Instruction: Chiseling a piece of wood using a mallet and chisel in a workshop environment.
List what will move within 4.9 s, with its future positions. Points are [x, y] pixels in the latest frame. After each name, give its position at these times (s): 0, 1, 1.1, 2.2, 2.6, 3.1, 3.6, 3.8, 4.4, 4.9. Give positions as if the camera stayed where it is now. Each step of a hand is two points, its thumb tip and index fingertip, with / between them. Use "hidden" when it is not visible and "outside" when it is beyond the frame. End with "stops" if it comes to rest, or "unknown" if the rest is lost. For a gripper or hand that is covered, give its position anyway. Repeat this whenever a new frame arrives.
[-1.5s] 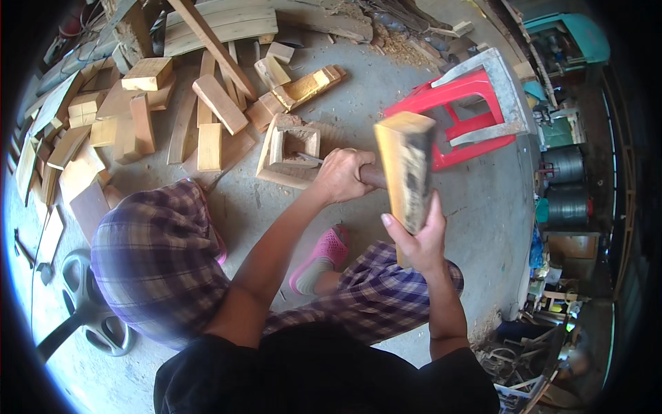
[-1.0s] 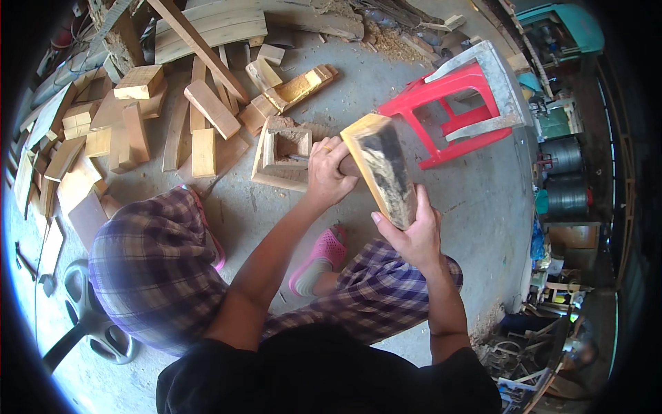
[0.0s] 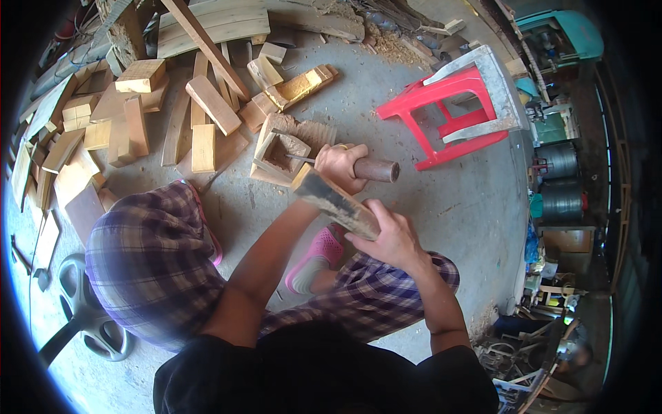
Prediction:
wooden block mallet: [339, 205] [383, 182] [383, 183] [333, 205] [331, 209] [342, 195] [354, 187] [350, 190] [390, 180] [393, 182]
chisel with brown wooden handle: [346, 166] [334, 166] [335, 164] [337, 161] [341, 175] [336, 173] [333, 163] [332, 161] [334, 156] [332, 152]
left hand: [361, 176]/[358, 162] [355, 175]/[360, 165] [354, 173]/[356, 165] [353, 167]/[349, 157] [356, 181]/[357, 175] [358, 192]/[359, 174] [358, 176]/[351, 158] [356, 172]/[349, 149] [352, 158]/[348, 150] [353, 154]/[347, 144]
right hand: [350, 235]/[365, 206] [370, 216]/[393, 189] [371, 217]/[393, 191] [341, 239]/[358, 206] [341, 241]/[354, 210] [349, 234]/[366, 203] [353, 225]/[372, 201] [353, 227]/[370, 202] [375, 213]/[392, 190] [375, 212]/[389, 190]

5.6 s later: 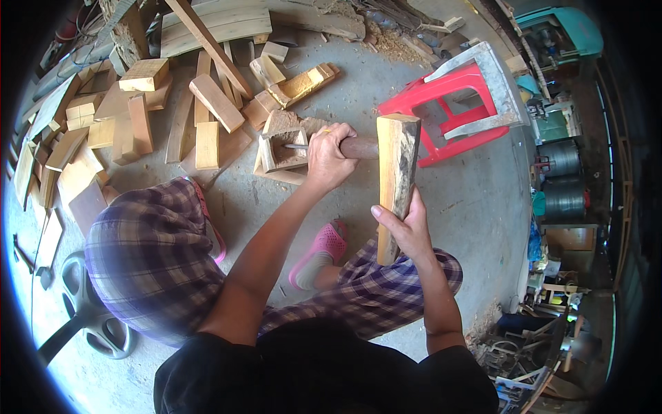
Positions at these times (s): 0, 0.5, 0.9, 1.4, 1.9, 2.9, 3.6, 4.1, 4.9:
wooden block mallet: [396, 180] [395, 181] [422, 175] [395, 177] [395, 181] [368, 179] [387, 177] [396, 178] [365, 182]
left hand: [358, 150]/[351, 141] [357, 164]/[357, 152] [357, 160]/[356, 148] [361, 153]/[355, 142] [364, 158]/[360, 146] [366, 157]/[356, 137] [360, 152]/[354, 142] [367, 152]/[356, 143] [367, 159]/[356, 141]
right hand: [375, 208]/[389, 182] [375, 209]/[389, 183] [386, 209]/[404, 185] [378, 208]/[395, 187] [377, 214]/[396, 192] [362, 216]/[384, 187] [372, 210]/[392, 186] [372, 215]/[395, 188] [359, 222]/[379, 190]

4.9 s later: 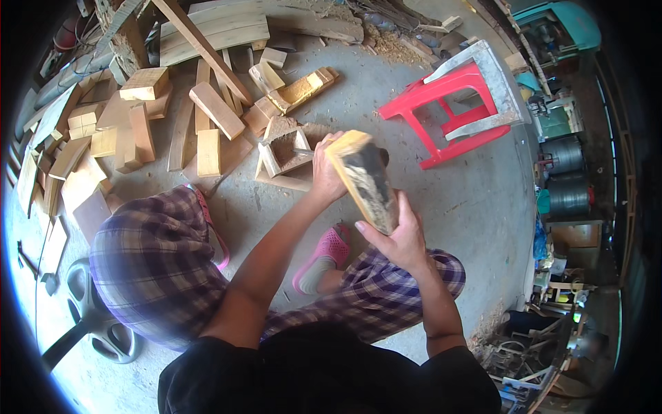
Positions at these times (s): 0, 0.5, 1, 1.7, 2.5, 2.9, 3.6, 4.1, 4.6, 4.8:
wooden block mallet: [367, 186] [352, 199] [380, 182] [400, 182] [338, 210] [360, 193] [378, 190] [330, 214] [326, 220] [324, 222]
chisel with brown wooden handle: [329, 153] [351, 164] [339, 159] [343, 160] [350, 166] [330, 156] [333, 152] [347, 161] [351, 170] [352, 171]
left hand: [369, 164]/[359, 146] [364, 169]/[360, 158] [374, 165]/[366, 146] [361, 164]/[359, 153] [360, 168]/[360, 160] [360, 165]/[355, 147] [366, 153]/[353, 148] [360, 166]/[358, 156] [365, 175]/[364, 166] [365, 177]/[365, 168]
right hand: [362, 226]/[381, 194] [352, 235]/[370, 200] [368, 220]/[391, 189] [378, 216]/[395, 193] [344, 246]/[358, 218] [355, 234]/[373, 203] [367, 227]/[385, 194] [340, 250]/[351, 214] [337, 257]/[345, 222] [336, 259]/[344, 224]

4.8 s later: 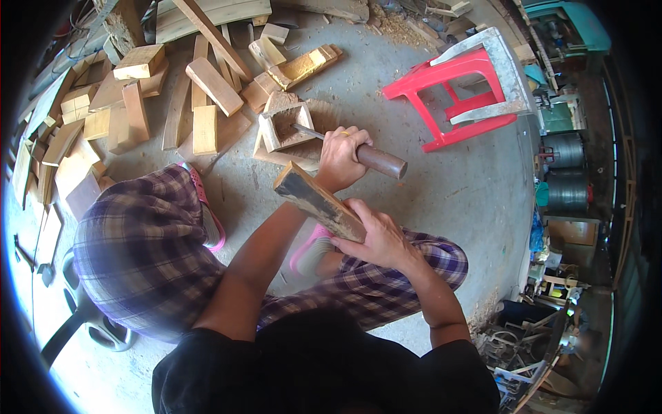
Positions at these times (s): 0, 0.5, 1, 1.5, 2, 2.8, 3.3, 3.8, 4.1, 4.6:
wooden block mallet: [323, 203] [321, 203] [322, 203] [321, 203] [321, 204] [319, 206] [361, 177] [358, 177] [357, 176] [392, 171]
chisel with brown wooden handle: [352, 149] [350, 151] [351, 151] [350, 151] [351, 150] [348, 149] [349, 141] [333, 133] [330, 133] [338, 135]
left hand: [366, 156]/[366, 147] [365, 158]/[366, 149] [365, 158]/[366, 150] [364, 158]/[365, 150] [364, 157]/[366, 149] [361, 153]/[363, 147] [362, 145]/[356, 129] [364, 138]/[354, 127] [358, 137]/[350, 116] [364, 139]/[357, 129]
right hand: [335, 242]/[343, 205] [334, 240]/[343, 202] [334, 240]/[344, 202] [334, 240]/[344, 202] [334, 239]/[344, 202] [336, 239]/[343, 203] [355, 215]/[372, 179] [359, 222]/[372, 187] [358, 215]/[375, 180] [380, 205]/[397, 175]

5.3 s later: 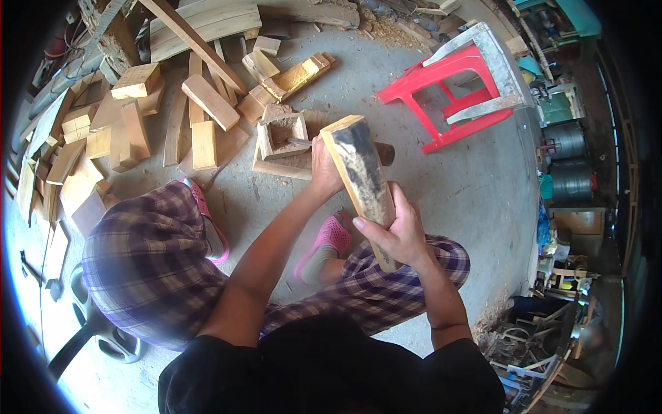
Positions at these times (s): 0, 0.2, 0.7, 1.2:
wooden block mallet: [361, 182] [359, 185] [329, 203] [342, 198]
chisel with brown wooden handle: [336, 147] [338, 149] [347, 154] [348, 156]
left hand: [366, 154]/[360, 135] [356, 150]/[353, 142] [361, 160]/[361, 150] [360, 159]/[361, 150]
right hand: [363, 219]/[374, 188] [358, 223]/[371, 190] [340, 242]/[350, 207] [346, 234]/[357, 199]

